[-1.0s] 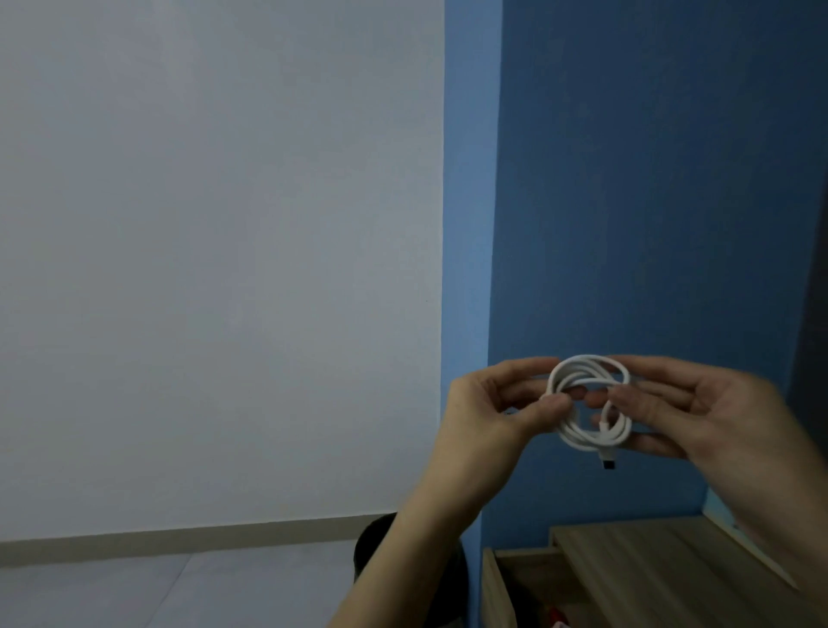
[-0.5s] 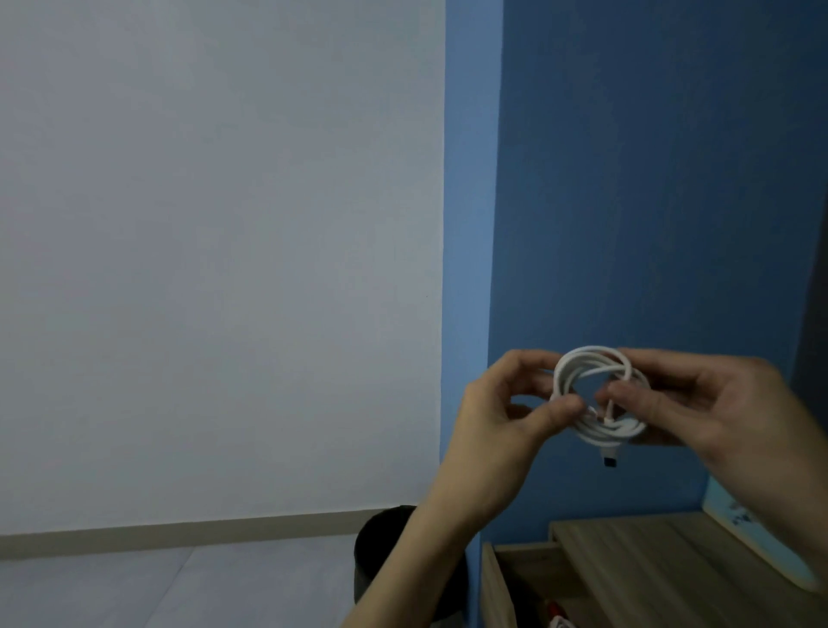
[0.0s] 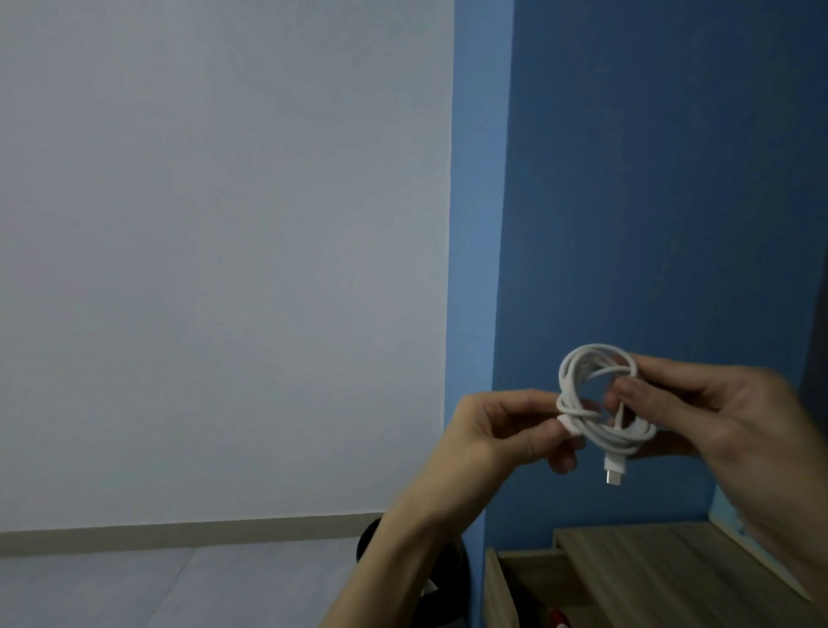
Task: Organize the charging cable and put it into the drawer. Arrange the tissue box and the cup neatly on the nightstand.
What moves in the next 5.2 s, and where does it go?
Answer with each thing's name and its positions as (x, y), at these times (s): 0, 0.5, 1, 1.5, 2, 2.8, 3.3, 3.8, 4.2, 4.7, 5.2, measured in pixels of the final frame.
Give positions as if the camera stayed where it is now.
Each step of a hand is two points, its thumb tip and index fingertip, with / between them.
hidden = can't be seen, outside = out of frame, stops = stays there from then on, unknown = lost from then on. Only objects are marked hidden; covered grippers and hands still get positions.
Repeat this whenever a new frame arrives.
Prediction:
coiled white charging cable: (604, 400) (602, 397) (584, 422) (594, 415) (598, 403) (639, 600) outside outside outside stops
left hand: (565, 427)/(581, 417) (541, 399)/(549, 389) (553, 405)/(572, 392) (571, 407)/(577, 377) (570, 392)/(588, 369) (600, 553)/(617, 569) (570, 600)/(581, 606) (550, 601)/(559, 599) (555, 607)/(567, 604) (555, 613)/(570, 612) (546, 607)/(558, 600)
right hand: (673, 410)/(589, 362) (672, 388)/(592, 381) (598, 397)/(569, 355) (607, 387)/(584, 366) (639, 395)/(587, 385) (664, 592)/(633, 580) outside outside outside outside outside/(596, 620)

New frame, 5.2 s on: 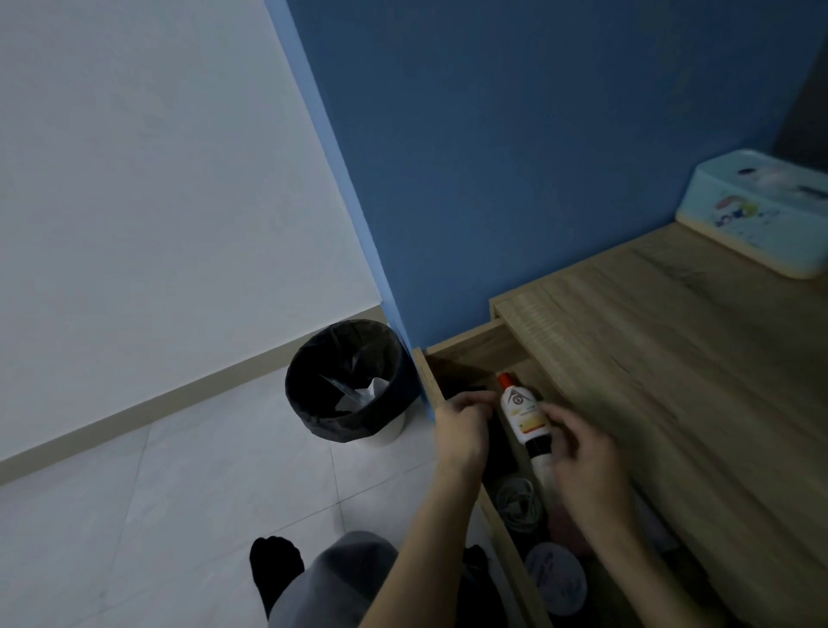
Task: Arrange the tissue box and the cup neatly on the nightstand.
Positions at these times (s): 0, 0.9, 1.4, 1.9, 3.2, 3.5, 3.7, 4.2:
wooden nightstand drawer: (546, 484) (528, 445) (551, 405) hidden hidden hidden hidden hidden
light blue tissue box: (757, 212) (757, 212) (757, 212) (757, 212) (761, 224) (775, 218) (777, 217) (786, 213)
left hand: (481, 409)/(496, 396) (500, 411)/(482, 415) (582, 376)/(539, 371) (655, 312)/(607, 280) (798, 249)/outside (817, 245)/outside (826, 244)/outside (797, 252)/(821, 191)
right hand: (560, 430)/(546, 400) (759, 457)/(740, 457) (757, 447)/(755, 427) outside outside outside outside outside

